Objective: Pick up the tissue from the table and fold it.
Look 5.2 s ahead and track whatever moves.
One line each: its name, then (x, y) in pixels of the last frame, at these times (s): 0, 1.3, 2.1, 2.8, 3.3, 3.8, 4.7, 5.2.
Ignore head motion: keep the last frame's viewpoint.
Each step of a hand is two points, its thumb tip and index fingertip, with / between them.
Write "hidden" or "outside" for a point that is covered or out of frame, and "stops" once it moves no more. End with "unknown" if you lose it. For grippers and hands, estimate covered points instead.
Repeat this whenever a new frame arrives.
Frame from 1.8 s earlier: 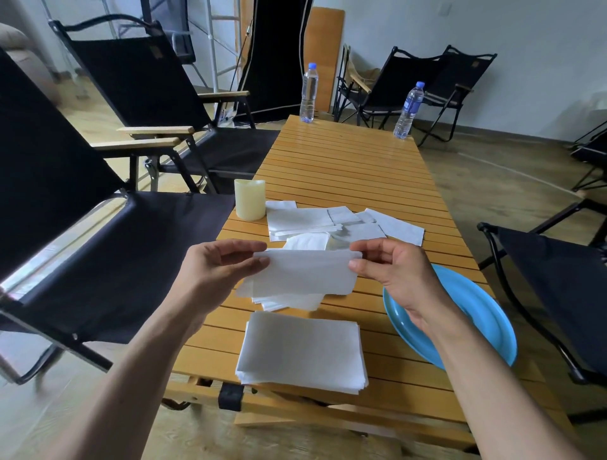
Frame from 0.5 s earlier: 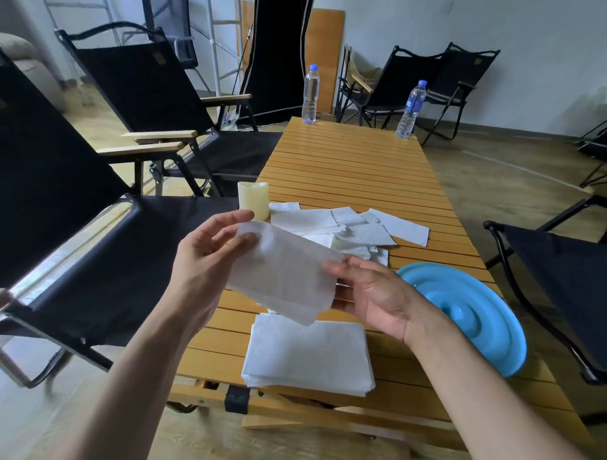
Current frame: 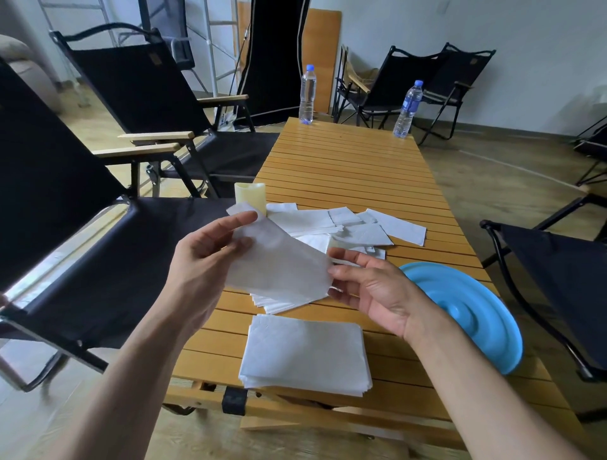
white tissue: (277, 259) (290, 280) (283, 255) (278, 268) (299, 284) (306, 354) stops
white tissue: hidden hidden (287, 296) (287, 296) (287, 296) (287, 296) (301, 292) (321, 258)
left hand: (249, 239)/(256, 219) (256, 279)/(261, 244) (267, 252)/(266, 218) (257, 248)/(254, 216) (253, 263)/(251, 257) (269, 317)/(264, 326) (270, 279)/(272, 260) (271, 244)/(274, 240)
right hand: (327, 275)/(326, 254) (328, 295)/(330, 262) (318, 266)/(325, 240) (318, 283)/(320, 277) (344, 268)/(345, 265) (352, 341)/(358, 329) (327, 270)/(325, 268) (350, 233)/(345, 237)

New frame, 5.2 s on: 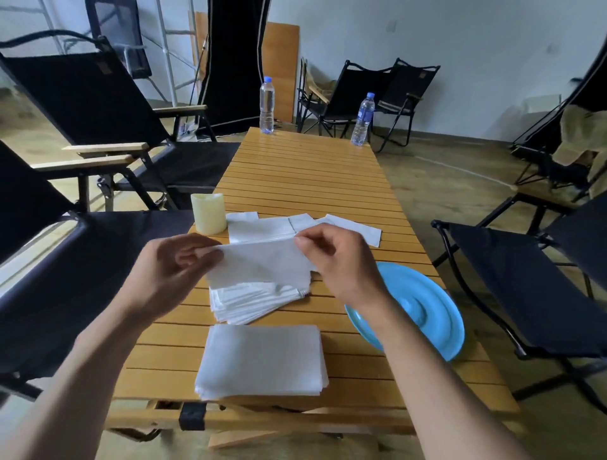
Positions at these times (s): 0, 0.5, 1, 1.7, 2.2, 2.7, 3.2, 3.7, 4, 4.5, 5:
white tissue: (259, 264) (256, 360) (255, 360) (241, 365) (241, 365) (241, 365) (241, 365) (241, 365) hidden hidden hidden
creased white tissue: (258, 260) (258, 260) (258, 260) (239, 279) (247, 269) (269, 281) (252, 262) (255, 336) (262, 355) stops
left hand: (222, 254)/(226, 249) (214, 335)/(214, 341) (221, 331)/(210, 329) (226, 285)/(225, 263) (198, 282)/(196, 280) (255, 270)/(234, 220) (217, 262)/(219, 259) (221, 313)/(214, 316) (227, 333)/(213, 332) (193, 304)/(177, 292) (199, 312)/(175, 263)
right hand: (299, 239)/(295, 243) (307, 337)/(306, 334) (300, 322)/(314, 321) (269, 283)/(252, 274) (265, 268)/(267, 262) (262, 250)/(256, 235) (285, 276)/(284, 267) (298, 336)/(313, 340) (305, 352)/(317, 355) (271, 294)/(275, 291) (248, 285)/(258, 274)

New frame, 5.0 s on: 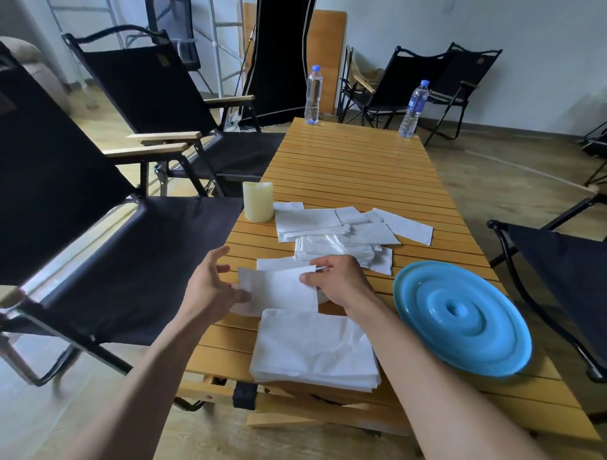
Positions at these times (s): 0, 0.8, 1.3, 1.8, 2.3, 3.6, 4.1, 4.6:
white tissue: (276, 290) (315, 344) (312, 344) (312, 346) (312, 346) hidden hidden hidden
white tissue: (283, 264) (283, 264) (283, 264) (300, 274) (296, 254) (311, 345) stops
left hand: (251, 297)/(229, 248) (274, 319)/(261, 313) (273, 304)/(252, 306) (272, 274)/(256, 263) (265, 258)/(259, 259) (273, 287)/(262, 279) (279, 289)/(282, 279) (273, 277)/(277, 268)
right hand: (299, 275)/(308, 264) (357, 335)/(365, 319) (349, 322)/(367, 315) (330, 271)/(337, 271) (333, 256)/(340, 264) (349, 268)/(347, 268) (346, 271)/(339, 262) (344, 252)/(338, 249)

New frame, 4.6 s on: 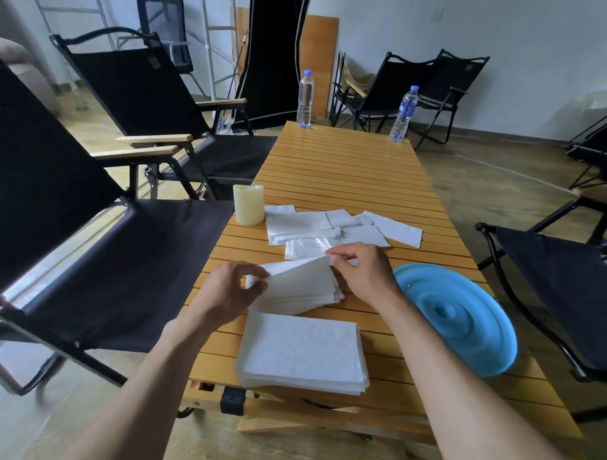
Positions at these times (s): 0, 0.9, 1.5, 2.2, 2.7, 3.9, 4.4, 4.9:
white tissue: (292, 277) (301, 349) (301, 350) (301, 350) (301, 350) (301, 350) hidden hidden
white tissue: hidden (290, 283) (290, 283) (293, 284) (291, 267) (300, 252) (301, 348) (301, 355)
left hand: (262, 280)/(266, 271) (258, 331)/(242, 313) (266, 289)/(266, 278) (268, 269)/(269, 266) (258, 248)/(260, 239) (263, 233)/(258, 220) (262, 322)/(253, 309) (246, 283)/(228, 287)
right hand: (334, 255)/(327, 253) (346, 335)/(356, 316) (327, 284)/(323, 275) (321, 277)/(319, 268) (330, 253)/(329, 251) (340, 234)/(337, 233) (344, 341)/(351, 319) (326, 292)/(336, 289)

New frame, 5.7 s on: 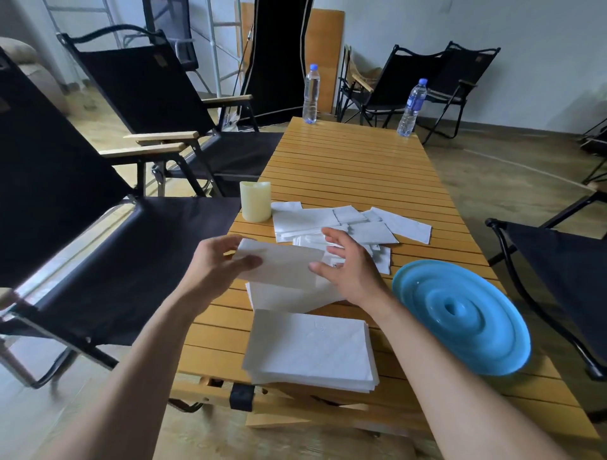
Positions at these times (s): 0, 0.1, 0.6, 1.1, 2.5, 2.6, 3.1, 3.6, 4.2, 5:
white tissue: (280, 264) (280, 261) (294, 259) (309, 306) (306, 301) (308, 319) (309, 345) (308, 347) (308, 347) hidden
white tissue: hidden hidden hidden hidden (305, 281) (305, 281) (305, 281) (305, 281) (306, 279) (310, 349)
left hand: (260, 259)/(260, 252) (265, 254)/(261, 248) (266, 252)/(261, 251) (265, 302)/(261, 296) (267, 297)/(249, 287) (265, 320)/(249, 302) (260, 359)/(243, 334) (275, 287)/(277, 277) (271, 270)/(274, 265) (267, 321)/(258, 320)
right hand: (309, 263)/(320, 231) (309, 259)/(319, 229) (335, 248)/(335, 241) (359, 300)/(361, 298) (359, 316)/(369, 294) (362, 337)/(374, 311) (363, 371)/(373, 338) (331, 286)/(328, 282) (335, 257)/(333, 258) (354, 340)/(360, 324)

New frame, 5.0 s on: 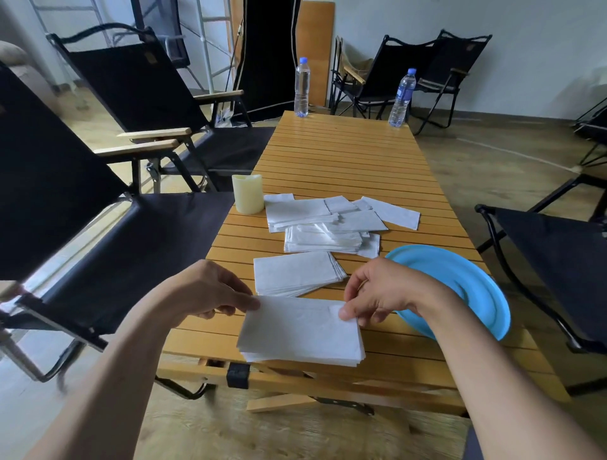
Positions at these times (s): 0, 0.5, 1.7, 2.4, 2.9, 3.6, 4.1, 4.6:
white tissue: (294, 271) (294, 271) (295, 273) (292, 273) (305, 243) (309, 283) (301, 299) (302, 326)
left hand: (259, 304)/(250, 303) (265, 289)/(267, 277) (263, 275)/(269, 267) (256, 262)/(251, 250) (244, 197)/(276, 224) (267, 263)/(271, 255) (254, 283)/(259, 275) (257, 302)/(259, 292)
right hand: (341, 319)/(347, 304) (327, 280)/(322, 266) (327, 264)/(322, 263) (319, 277)/(317, 274) (326, 225)/(324, 227) (342, 264)/(338, 258) (338, 292)/(338, 279) (343, 317)/(347, 300)

